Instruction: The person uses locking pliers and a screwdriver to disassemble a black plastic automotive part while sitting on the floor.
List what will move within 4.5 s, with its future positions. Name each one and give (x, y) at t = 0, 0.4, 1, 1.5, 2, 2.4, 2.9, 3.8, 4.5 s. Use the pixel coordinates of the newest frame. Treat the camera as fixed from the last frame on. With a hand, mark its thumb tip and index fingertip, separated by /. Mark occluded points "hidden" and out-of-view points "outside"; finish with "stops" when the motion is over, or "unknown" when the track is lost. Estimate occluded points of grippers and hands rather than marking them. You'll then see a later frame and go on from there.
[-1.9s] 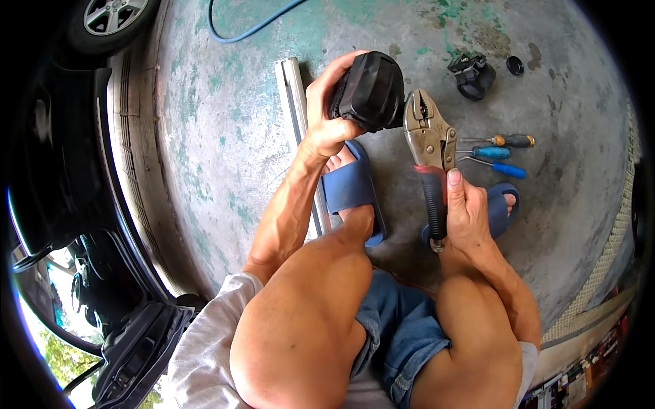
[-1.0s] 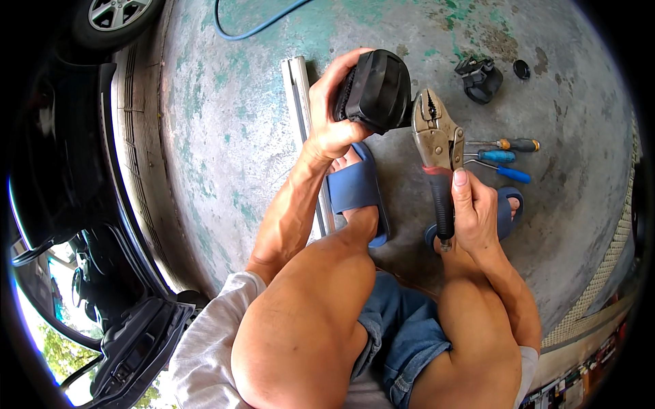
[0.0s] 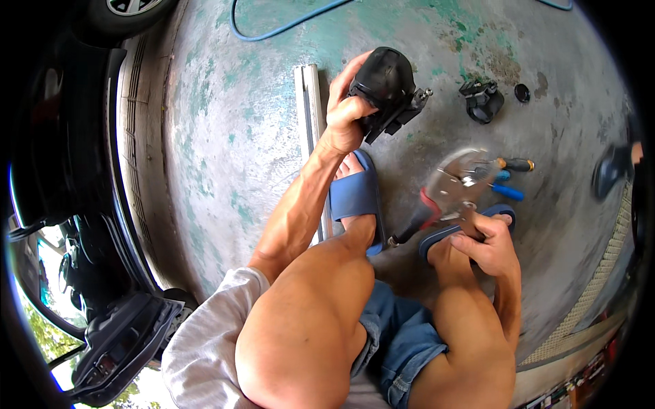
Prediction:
black plastic roof rack mount: (389, 92) (400, 112) (397, 127) (401, 125) (376, 123) (379, 121) (383, 123) (401, 130) (403, 137)
locking pliers with red and black grip: (446, 194) (496, 194) (486, 174) (473, 184) (465, 175) (475, 189) (498, 261) (464, 186) (460, 187)
left hand: (369, 106)/(381, 55) (379, 86)/(405, 98) (386, 102)/(405, 118) (397, 105)/(406, 111) (368, 108)/(383, 115) (374, 98)/(387, 111) (376, 100)/(390, 109) (394, 115)/(404, 96) (402, 127)/(412, 109)
right hand: (452, 241)/(455, 228) (472, 230)/(451, 179) (479, 205)/(468, 161) (455, 207)/(448, 175) (453, 165)/(452, 169) (470, 195)/(470, 176) (494, 285)/(481, 191) (452, 203)/(455, 166) (453, 202)/(455, 164)

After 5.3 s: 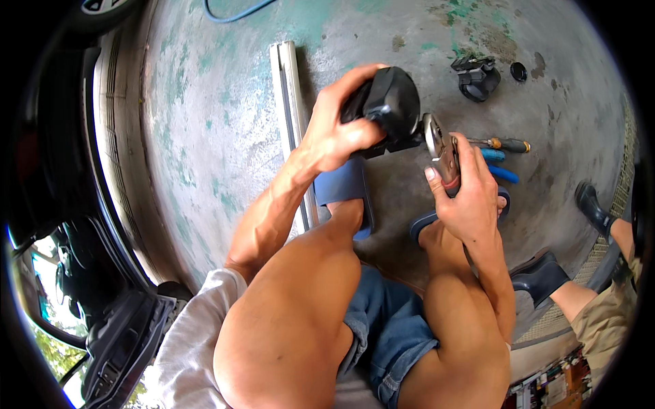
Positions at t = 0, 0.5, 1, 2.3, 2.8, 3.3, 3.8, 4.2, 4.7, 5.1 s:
black plastic roof rack mount: (387, 109) (377, 123) (388, 123) (392, 111) (382, 106) (386, 104) (378, 107) (389, 101) (377, 97) (372, 107)
locking pliers with red and black grip: (447, 169) (420, 172) (425, 164) (428, 163) (418, 153) (421, 148) (413, 149) (420, 147) (430, 159) (440, 169)
left hand: (380, 134)/(386, 74) (368, 146)/(375, 91) (384, 137)/(385, 94) (386, 123)/(394, 88) (375, 116)/(389, 86) (381, 105)/(390, 81) (372, 112)/(383, 88) (386, 100)/(394, 82) (366, 124)/(378, 64) (372, 141)/(374, 59)
right hand: (433, 174)/(455, 133) (416, 175)/(428, 146) (418, 172)/(425, 152) (429, 186)/(432, 161) (424, 180)/(427, 158) (425, 175)/(428, 154) (420, 178)/(425, 156) (423, 179)/(430, 156) (439, 184)/(451, 144) (450, 187)/(463, 144)

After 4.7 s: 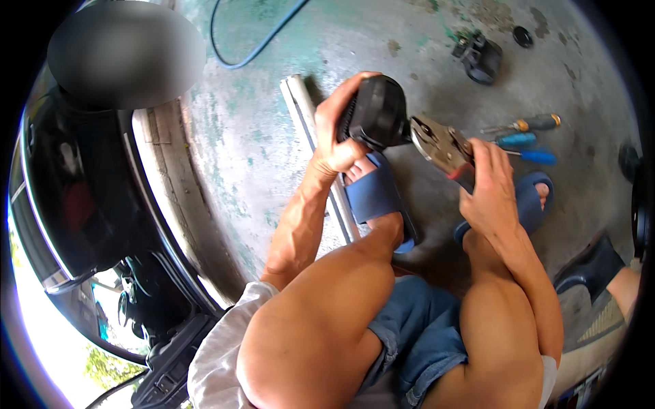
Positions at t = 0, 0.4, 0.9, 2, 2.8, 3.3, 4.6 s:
black plastic roof rack mount: (377, 112) (365, 126) (394, 122) (403, 118) (394, 118) (394, 117) (404, 118)
left hand: (371, 142)/(370, 78) (372, 160)/(356, 78) (390, 144)/(385, 91) (400, 134)/(397, 90) (389, 139)/(390, 88) (390, 139)/(389, 87) (401, 133)/(395, 92)
right hand: (471, 185)/(473, 140) (479, 187)/(479, 138) (459, 192)/(457, 162) (467, 179)/(473, 153) (466, 185)/(475, 146) (467, 181)/(472, 146) (460, 175)/(467, 153)

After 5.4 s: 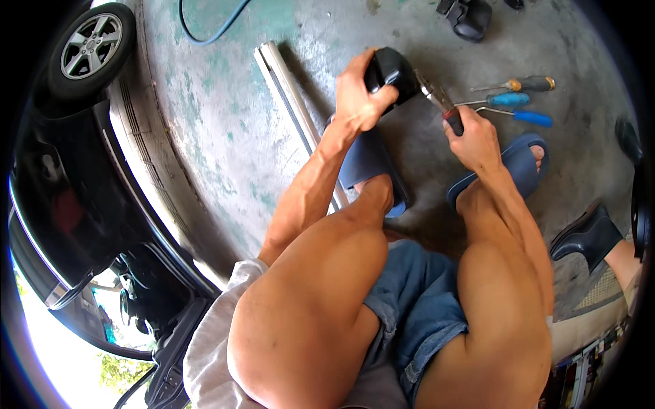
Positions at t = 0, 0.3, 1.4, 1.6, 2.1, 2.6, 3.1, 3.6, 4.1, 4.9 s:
black plastic roof rack mount: (393, 77) (380, 74) (386, 103) (402, 101) (411, 72) (393, 68) (365, 64) (382, 72) (399, 51) (381, 54)
locking pliers with red and black grip: (447, 108) (450, 109) (462, 151) (474, 152) (474, 134) (455, 122) (461, 119) (457, 125) (463, 116) (467, 123)
left hand: (392, 91)/(379, 57) (380, 99)/(364, 45) (379, 127)/(381, 69) (389, 127)/(394, 65) (404, 91)/(387, 39) (388, 83)/(369, 45) (373, 91)/(347, 31) (370, 80)/(371, 42) (392, 69)/(368, 22) (377, 78)/(359, 22)
right hand: (447, 123)/(454, 112) (448, 125)/(460, 110) (473, 190)/(483, 169) (481, 188)/(492, 168) (474, 160)/(481, 138) (461, 160)/(464, 140) (468, 153)/(467, 116) (465, 165)/(467, 134) (461, 157)/(463, 132) (464, 157)/(466, 127)

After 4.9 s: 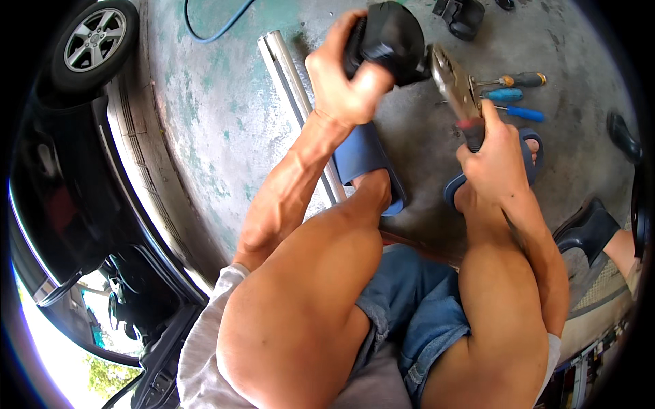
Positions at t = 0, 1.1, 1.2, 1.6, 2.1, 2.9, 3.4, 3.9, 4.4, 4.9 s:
black plastic roof rack mount: (389, 43) (385, 68) (389, 76) (403, 39) (390, 62) (401, 70) (404, 70) (401, 65) (410, 59) (408, 65)
locking pliers with red and black grip: (468, 115) (455, 119) (464, 121) (465, 105) (456, 112) (446, 113) (441, 110) (440, 107) (450, 105) (454, 105)
left hand: (385, 63)/(369, 15) (372, 72)/(379, 43) (374, 84)/(383, 50) (398, 55)/(375, 12) (378, 60)/(395, 49) (384, 62)/(377, 61) (394, 56)/(380, 59) (389, 54)/(383, 49) (398, 54)/(390, 52) (401, 63)/(388, 58)
right hand: (466, 147)/(467, 119) (466, 155)/(467, 129) (473, 153)/(472, 126) (465, 152)/(469, 129) (467, 150)/(469, 131) (447, 150)/(454, 137) (444, 151)/(448, 142) (441, 147)/(443, 136) (450, 139)/(453, 129) (447, 129)/(456, 130)

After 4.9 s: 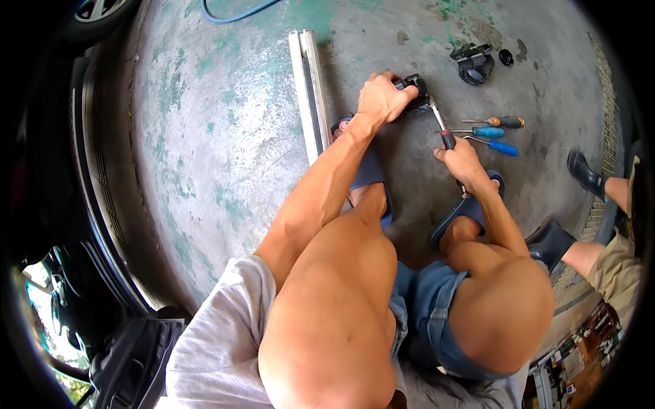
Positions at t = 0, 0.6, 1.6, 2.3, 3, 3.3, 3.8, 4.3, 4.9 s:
black plastic roof rack mount: (413, 92) (406, 101) (392, 111) (411, 101) (410, 109) (428, 93) (402, 98) (396, 96) (399, 104)
locking pliers with red and black grip: (445, 133) (443, 143) (437, 155) (454, 149) (452, 154) (455, 150) (447, 141) (436, 130) (431, 131)
left hand: (411, 90)/(394, 82) (409, 96)/(400, 91) (390, 110)/(398, 90) (408, 101)/(407, 77) (405, 116)/(405, 85) (420, 113)/(415, 65) (398, 93)/(405, 89) (396, 80)/(390, 82) (411, 67)/(395, 72)
right hand: (437, 153)/(442, 155) (443, 169)/(446, 162) (443, 181)/(446, 164) (459, 175)/(462, 156) (456, 178)/(459, 158) (452, 169)/(455, 153) (453, 171)/(451, 151) (436, 160)/(438, 155) (435, 156)/(441, 143)

